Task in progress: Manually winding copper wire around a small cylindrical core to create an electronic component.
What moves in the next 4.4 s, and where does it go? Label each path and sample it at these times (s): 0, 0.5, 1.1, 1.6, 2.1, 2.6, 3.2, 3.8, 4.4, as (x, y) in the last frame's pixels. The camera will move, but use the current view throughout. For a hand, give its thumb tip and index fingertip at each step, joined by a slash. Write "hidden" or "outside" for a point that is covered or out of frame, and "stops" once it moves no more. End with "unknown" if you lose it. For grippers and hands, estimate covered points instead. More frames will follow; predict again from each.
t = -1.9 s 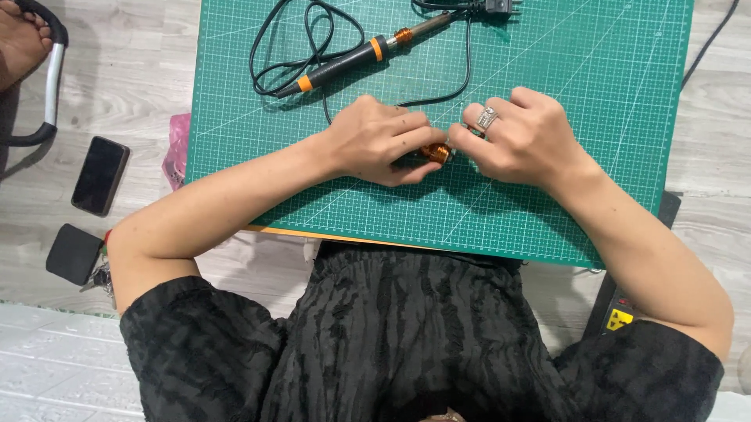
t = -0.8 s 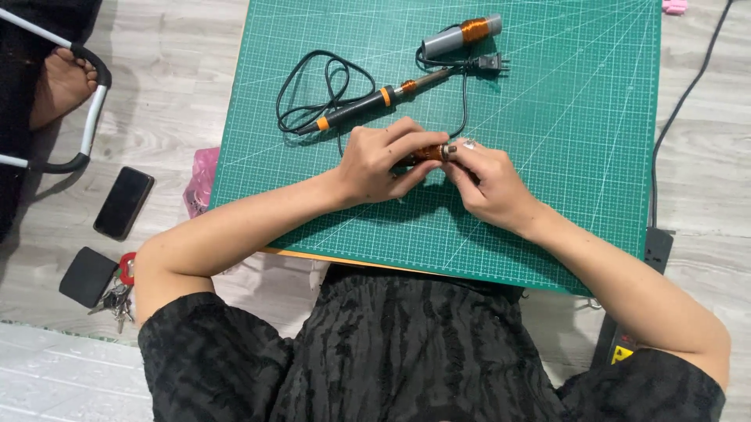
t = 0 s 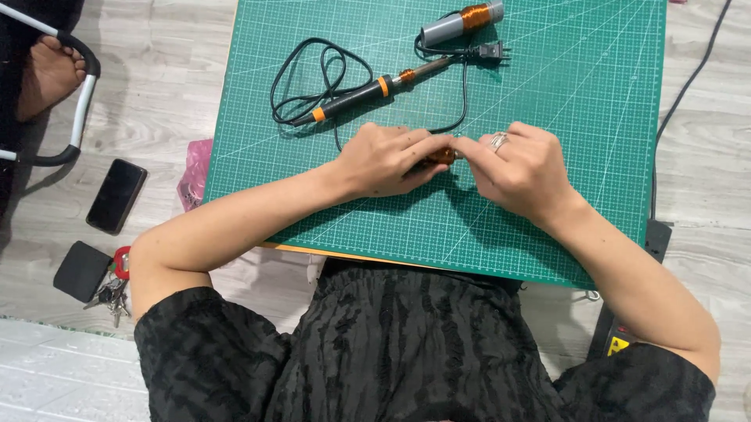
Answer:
dark cylindrical core with copper winding: (425, 157) (420, 143) (420, 167) (424, 143) (421, 175) (424, 173) (402, 125) (354, 54) (413, 128)
small copper wire spool: hidden hidden hidden hidden hidden hidden hidden (428, 139) (456, 166)
left hand: (444, 161)/(454, 136) (438, 147)/(450, 125) (445, 177)/(463, 165) (443, 143)/(454, 123) (439, 188)/(456, 177) (442, 179)/(454, 159) (426, 128)/(437, 105) (372, 57)/(374, 34) (435, 128)/(441, 105)
right hand: (473, 137)/(455, 141) (457, 145)/(449, 158) (464, 134)/(464, 143) (458, 152)/(460, 160) (465, 135)/(468, 145) (457, 161)/(435, 117) (456, 151)/(450, 144) (509, 133)/(484, 101) (461, 144)/(442, 132)

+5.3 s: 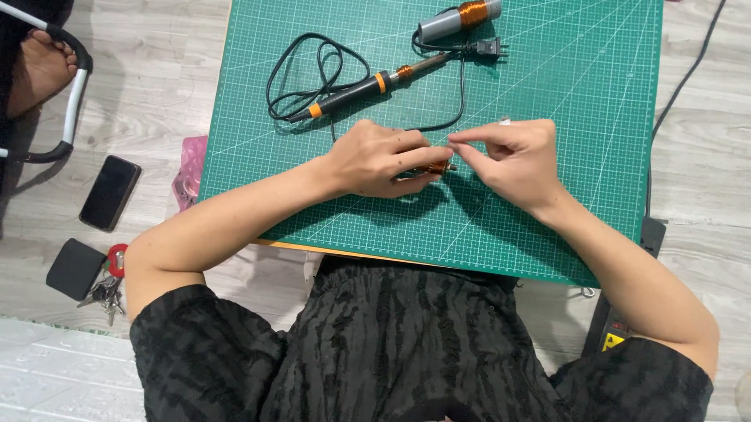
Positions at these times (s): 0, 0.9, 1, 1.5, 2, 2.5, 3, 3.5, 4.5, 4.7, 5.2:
dark cylindrical core with copper winding: (420, 168) (416, 154) (415, 156) (419, 167) (405, 125) (402, 125) (401, 130) (396, 110) (413, 140) (410, 149) (417, 157)
left hand: (435, 171)/(451, 153) (431, 161)/(439, 136) (433, 167)/(443, 142) (437, 178)/(444, 161) (426, 127)/(429, 113) (424, 132)/(427, 115) (423, 135)/(428, 119) (416, 112)/(418, 93) (430, 145)/(439, 125) (429, 151)/(430, 136) (437, 162)/(446, 142)
right hand: (461, 140)/(450, 139) (454, 134)/(449, 145) (449, 138)/(450, 145) (483, 116)/(474, 116) (475, 143)/(475, 148) (460, 169)/(446, 106) (448, 154)/(437, 144) (451, 162)/(434, 153) (449, 156)/(445, 165) (462, 153)/(450, 162) (447, 160)/(449, 179)

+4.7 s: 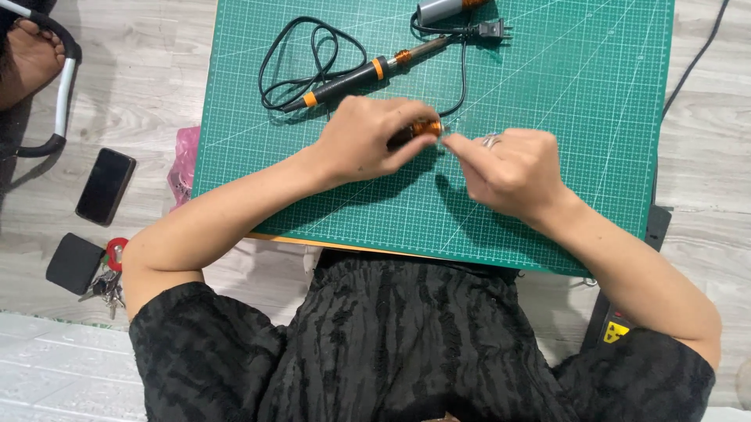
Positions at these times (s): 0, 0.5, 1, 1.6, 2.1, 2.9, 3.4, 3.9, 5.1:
dark cylindrical core with copper winding: (412, 131) (419, 140) (416, 155) (409, 120) (393, 95) (421, 152) (423, 155) (418, 140) (423, 150)
left hand: (433, 134)/(434, 117) (441, 146)/(451, 124) (433, 165)/(438, 136) (429, 120)/(437, 100) (416, 96)/(423, 74) (441, 160)/(434, 141) (437, 160)/(450, 142) (439, 146)/(450, 121) (442, 153)/(457, 129)
right hand: (468, 136)/(455, 145) (452, 143)/(454, 163) (447, 135)/(451, 145) (450, 138)/(444, 147) (460, 142)/(446, 123) (467, 139)/(442, 135) (469, 121)/(446, 116) (461, 140)/(455, 155) (463, 142)/(450, 149)

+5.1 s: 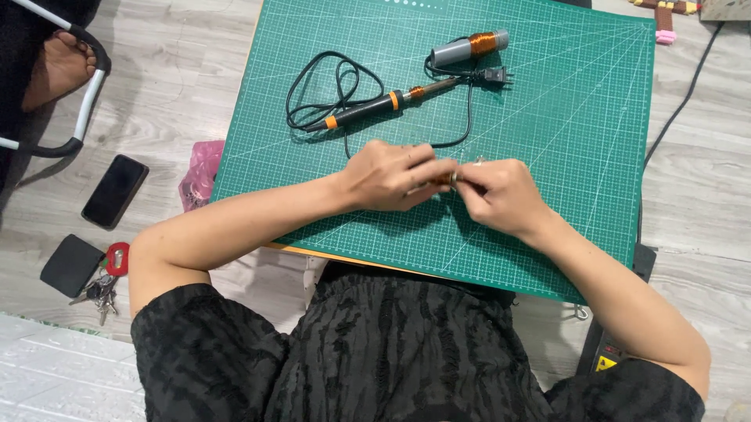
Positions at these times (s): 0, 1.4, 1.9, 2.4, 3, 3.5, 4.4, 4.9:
dark cylindrical core with copper winding: (426, 181) (424, 158) (428, 175) (424, 174) (428, 165) (424, 155) (427, 172) (425, 162)
left hand: (443, 184)/(458, 164) (444, 166)/(453, 142) (441, 179)/(454, 160) (446, 182)/(464, 157) (443, 169)/(459, 149) (444, 164)/(455, 141) (443, 182)/(459, 157) (443, 171)/(455, 149)
right hand: (462, 177)/(450, 182) (456, 164)/(456, 173) (461, 179)/(456, 178) (465, 155)/(454, 159) (465, 161)/(459, 162) (457, 152)/(458, 166) (461, 147)/(460, 156) (461, 155)/(447, 158)

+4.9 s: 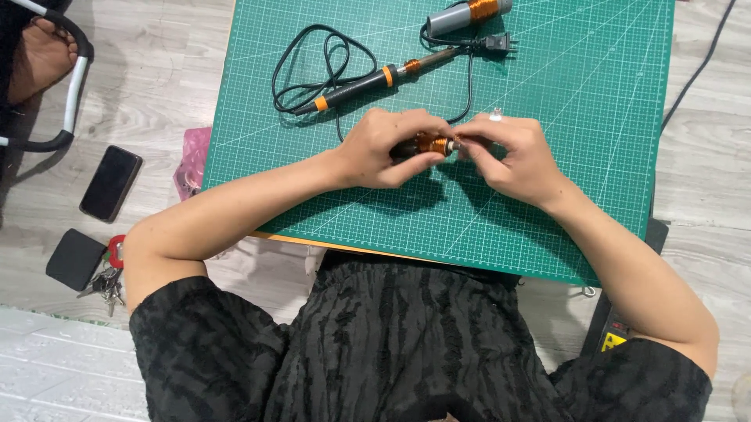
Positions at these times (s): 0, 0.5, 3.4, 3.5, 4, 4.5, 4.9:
dark cylindrical core with copper winding: (422, 145) (401, 92) outside (269, 1) (423, 114) (420, 116) (432, 130)
left hand: (442, 154)/(455, 130) (415, 95)/(427, 78) outside outside (443, 116)/(450, 100) (442, 117)/(445, 98) (436, 138)/(451, 109)
right hand: (462, 136)/(447, 139) (477, 135)/(456, 126) (612, 154)/(580, 146) (602, 139)/(580, 104) (445, 150)/(438, 113) (463, 135)/(443, 131) (468, 135)/(455, 138)

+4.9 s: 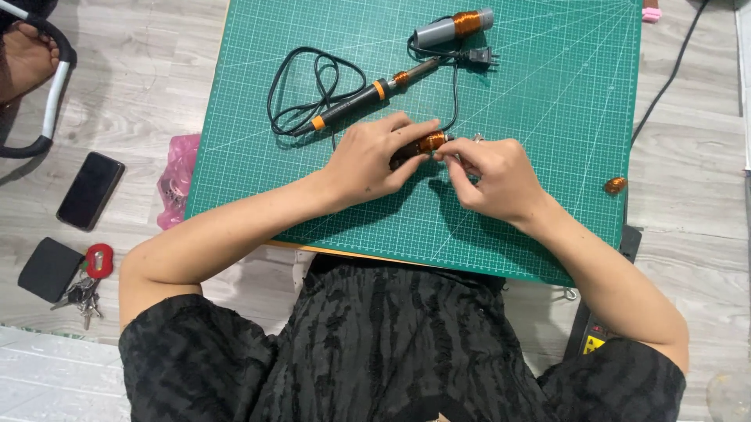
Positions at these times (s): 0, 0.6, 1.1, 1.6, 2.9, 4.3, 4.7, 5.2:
dark cylindrical core with copper winding: (418, 147) (422, 164) (421, 159) (413, 151) (418, 161) (418, 134) (425, 161) (417, 134)
small copper wire spool: (615, 185) (615, 185) (615, 185) (615, 185) (615, 185) (559, 140) (541, 112) hidden
left hand: (422, 154)/(437, 127) (429, 169)/(431, 154) (430, 161)/(441, 146) (421, 151)/(430, 135) (423, 160)/(428, 149) (425, 139)/(429, 124) (431, 162)/(437, 151) (425, 135)/(424, 124)
right hand: (453, 152)/(441, 155) (454, 138)/(452, 144) (449, 137)/(448, 142) (456, 143)/(446, 144) (449, 131)/(444, 136) (449, 151)/(440, 157) (452, 130)/(445, 132) (441, 152)/(437, 160)

